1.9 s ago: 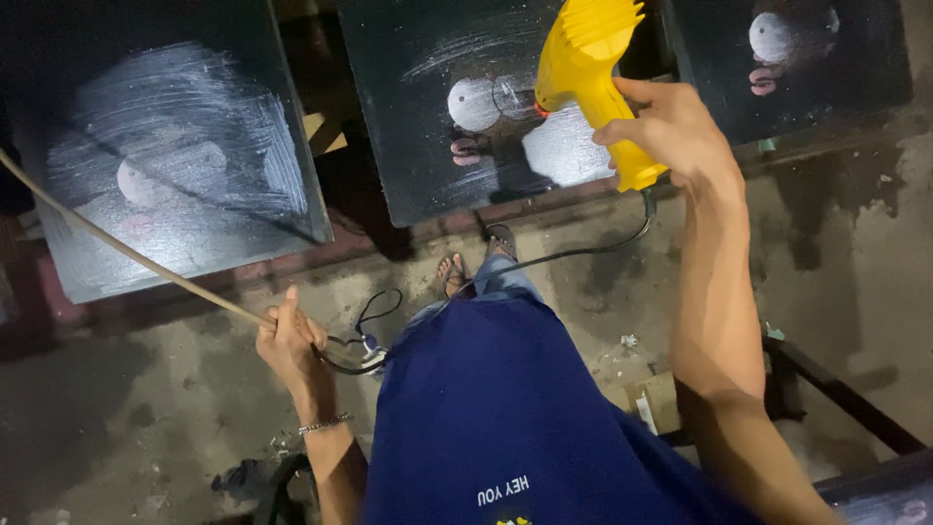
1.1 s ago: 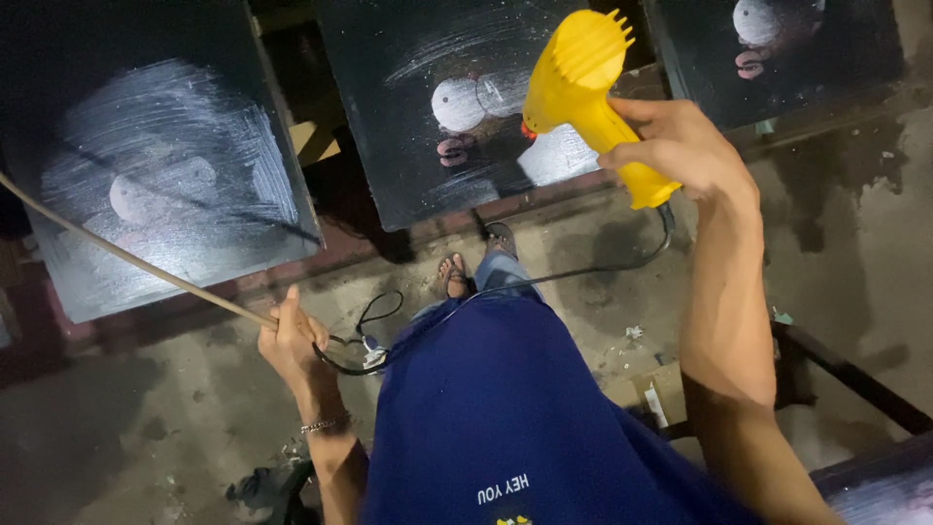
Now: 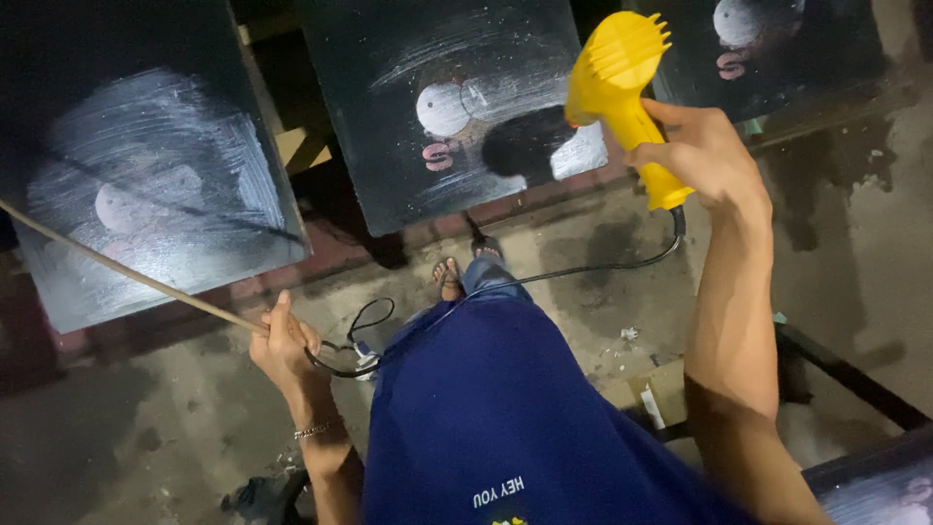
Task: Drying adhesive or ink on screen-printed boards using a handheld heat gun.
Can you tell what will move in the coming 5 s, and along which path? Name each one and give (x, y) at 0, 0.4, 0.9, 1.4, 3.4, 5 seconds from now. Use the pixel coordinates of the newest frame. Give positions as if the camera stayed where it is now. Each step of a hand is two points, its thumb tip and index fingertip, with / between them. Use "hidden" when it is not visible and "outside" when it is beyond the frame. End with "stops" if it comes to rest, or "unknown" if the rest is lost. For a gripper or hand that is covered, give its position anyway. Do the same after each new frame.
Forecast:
yellow heat gun: (618, 98) (607, 69) (583, 55) (631, 46) (61, 227) (229, 161)
beige power cable: (128, 273) (149, 276) (180, 281) (263, 327) hidden hidden
left hand: (287, 297)/(292, 344) (308, 297)/(315, 334) (351, 300)/(363, 332) (382, 312)/(393, 342) unknown
right hand: (632, 157)/(630, 106) (616, 134)/(624, 76) (609, 115)/(599, 55) (659, 103)/(655, 48) (119, 293)/(113, 220) (262, 229)/(266, 193)

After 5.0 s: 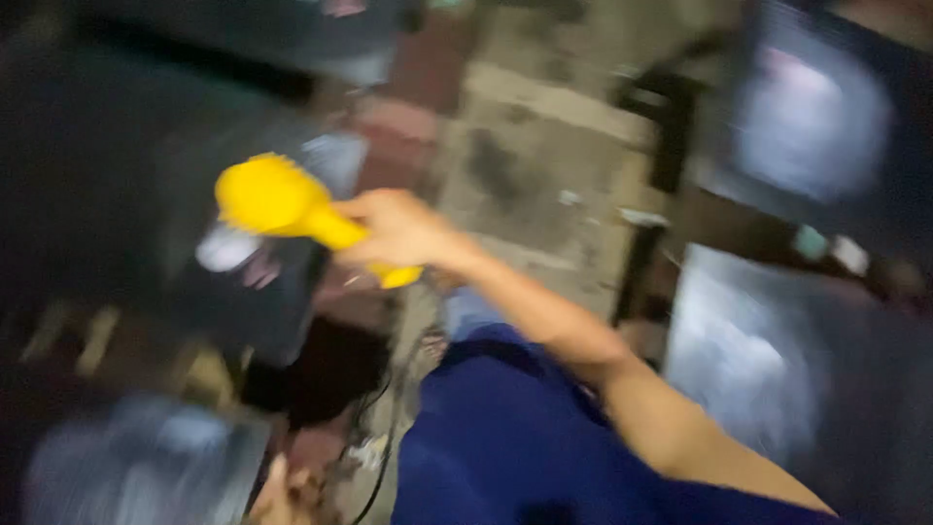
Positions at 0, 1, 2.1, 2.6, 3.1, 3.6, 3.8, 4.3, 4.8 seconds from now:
yellow heat gun: (296, 209) (494, 186) (594, 106) (609, 65) (613, 68) (613, 69) (594, 60) (423, 166) (80, 317)
beige power cable: hidden outside (131, 402) (146, 344) (164, 296) (166, 303) (168, 320) outside outside
right hand: (336, 262)/(328, 232) (504, 241)/(491, 192) (603, 159)/(599, 115) (624, 115)/(618, 80) (627, 118)/(624, 84) (625, 119)/(625, 84) (605, 115)/(599, 77) (439, 223)/(447, 172) (115, 367)/(117, 305)

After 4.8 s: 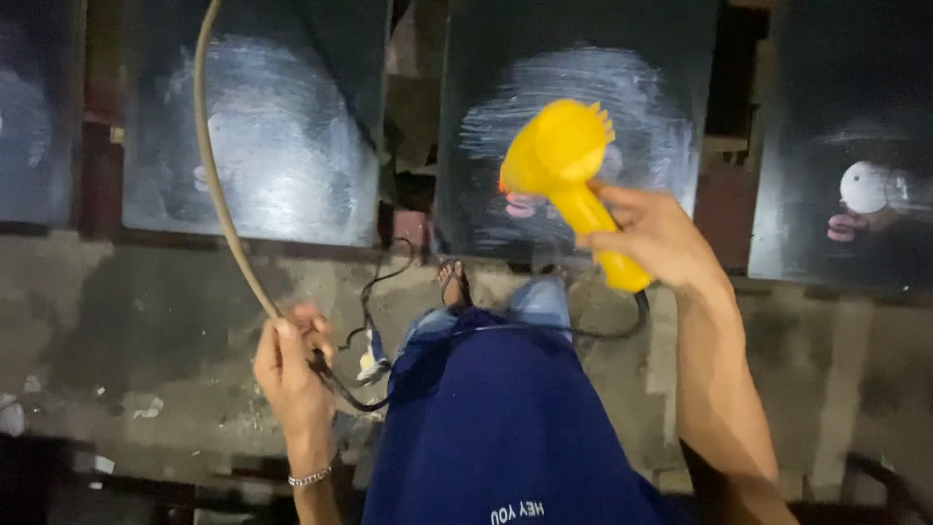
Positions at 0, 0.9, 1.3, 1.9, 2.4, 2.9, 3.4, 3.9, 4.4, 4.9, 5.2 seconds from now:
yellow heat gun: (566, 175) (517, 102) (520, 89) (473, 106) (486, 96) (537, 84) (570, 60) (591, 64) (601, 79) (700, 70) (709, 42)
beige power cable: (214, 182) (139, 202) (103, 212) (93, 215) (115, 205) (123, 195) (176, 204) (237, 244) (266, 265) (304, 249) (304, 238)
left hand: (288, 322)/(313, 315) (204, 327)/(214, 329) (173, 322)/(190, 344) (170, 323)/(162, 385) (178, 317)/(171, 376) (197, 311)/(189, 372) (256, 313)/(260, 375) (320, 341)/(339, 395) (357, 351)/(382, 402) (386, 341)/(403, 393) (393, 343)/(409, 400)
right hand: (584, 242)/(584, 182) (526, 170)/(548, 121) (526, 160)/(548, 107) (491, 167)/(509, 113) (496, 162)/(511, 109) (551, 139)/(568, 89) (597, 120)/(601, 64) (629, 122)/(622, 69) (637, 138)/(624, 79) (733, 127)/(725, 71) (728, 107)/(728, 54)

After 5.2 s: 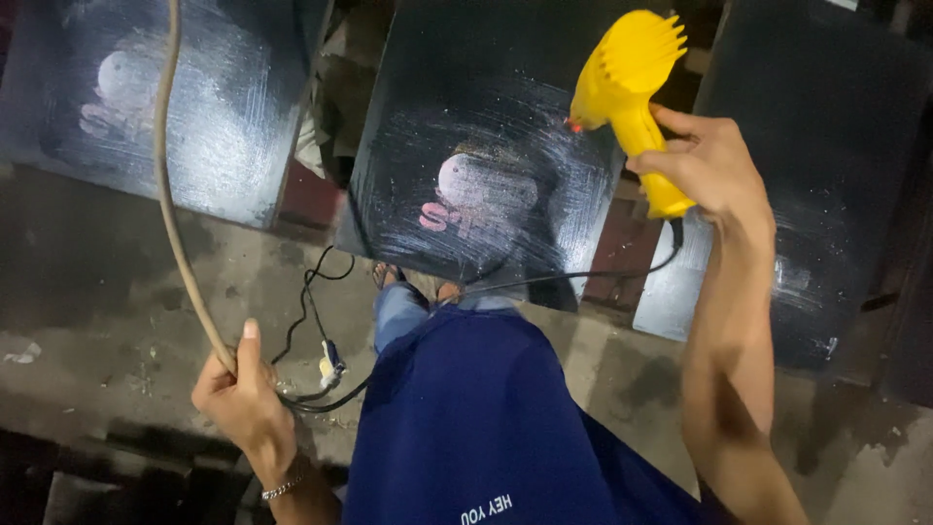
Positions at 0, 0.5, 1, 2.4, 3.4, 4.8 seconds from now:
yellow heat gun: (630, 96) (610, 85) (621, 108) (639, 155) (648, 178) (639, 235)
beige power cable: (165, 197) (148, 193) (162, 187) (174, 178) (218, 151) (195, 126)
left hand: (253, 327)/(251, 391) (249, 334)/(250, 397) (255, 318)/(258, 377) (267, 310)/(264, 368) (295, 291)/(285, 346) (267, 280)/(252, 336)
right hand: (632, 164)/(648, 112) (617, 148)/(632, 95) (633, 169)/(646, 112) (642, 217)/(661, 166) (647, 240)/(666, 196) (630, 296)/(652, 244)

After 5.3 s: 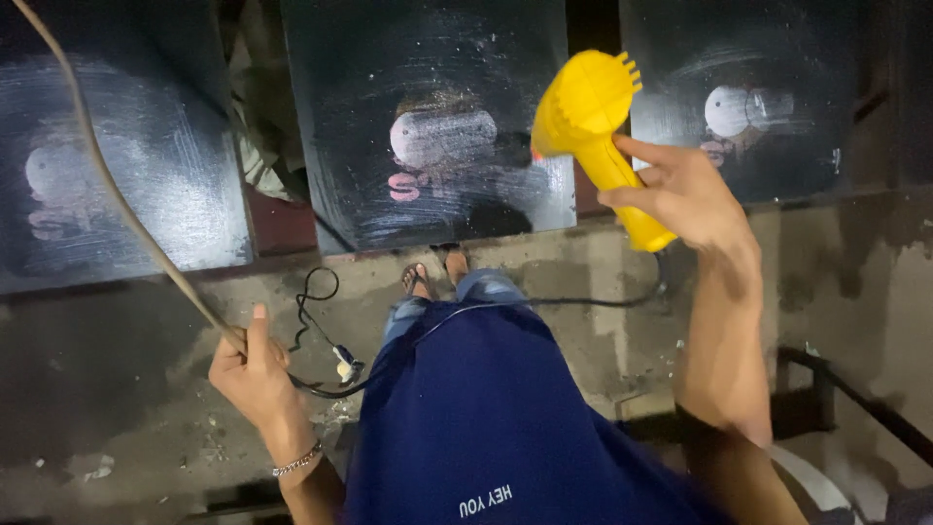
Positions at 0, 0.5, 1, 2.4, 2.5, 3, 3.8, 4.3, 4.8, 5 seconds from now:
yellow heat gun: (589, 131) (592, 130) (586, 134) (399, 220) (377, 228) (362, 220) (404, 194) (447, 169) (475, 162) (460, 158)
beige power cable: (114, 190) (136, 191) (123, 195) (74, 284) (60, 299) (40, 321) (68, 316) (48, 296) (63, 287) (88, 321)
left hand: (259, 311)/(264, 364) (269, 305)/(276, 354) (264, 311)/(273, 359) (215, 360)/(226, 406) (206, 369)/(218, 414) (183, 384)/(197, 430) (206, 386)/(206, 435) (205, 380)/(203, 431) (206, 374)/(202, 427) (201, 383)/(206, 428)
right hand: (606, 196)/(618, 137) (602, 199)/(618, 141) (600, 200)/(616, 144) (422, 287)/(433, 214) (404, 292)/(414, 215) (389, 292)/(398, 214) (427, 257)/(441, 194) (468, 226)/(477, 163) (500, 217)/(507, 155) (480, 233)/(481, 174)

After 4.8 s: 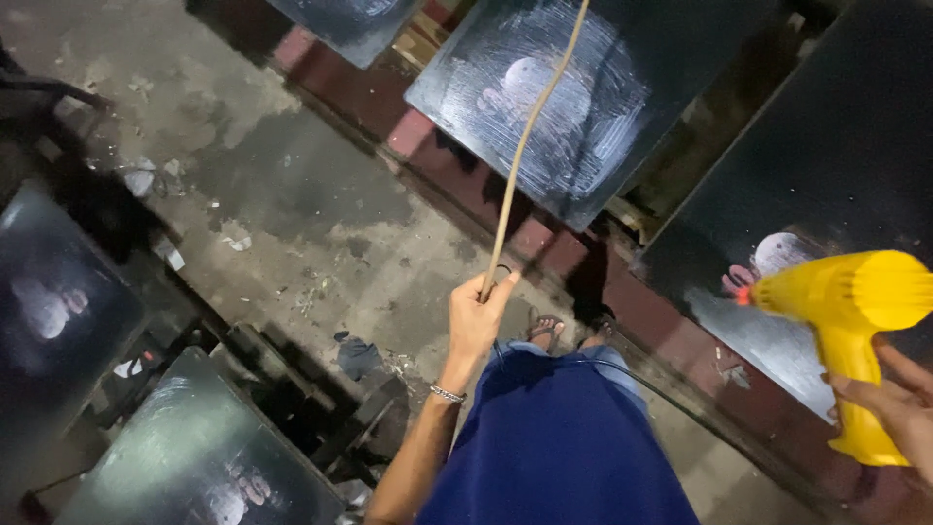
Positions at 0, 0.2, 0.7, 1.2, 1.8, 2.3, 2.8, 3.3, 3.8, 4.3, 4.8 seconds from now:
yellow heat gun: (845, 321) (882, 314) outside (909, 246) (692, 77) (614, 40) (612, 26) outside outside outside outside
beige power cable: (519, 153) (497, 181) (497, 149) (486, 126) (341, 38) outside outside outside outside outside outside
left hand: (515, 276)/(480, 305) (501, 278)/(477, 308) (500, 263)/(474, 301) (484, 228)/(467, 273) (349, 136)/(347, 176) (290, 42)/(260, 71) (283, 1)/(254, 32) (270, 4)/(242, 34) (237, 17)/(231, 50) (227, 12)/(208, 50) (212, 6)/(197, 44)
right hand: (834, 378)/(879, 340) (847, 381)/(875, 338) (907, 406)/outside (866, 296)/(899, 268) (668, 158)/(681, 119) (597, 99)/(608, 84) (601, 77)/(608, 57) outside outside outside outside

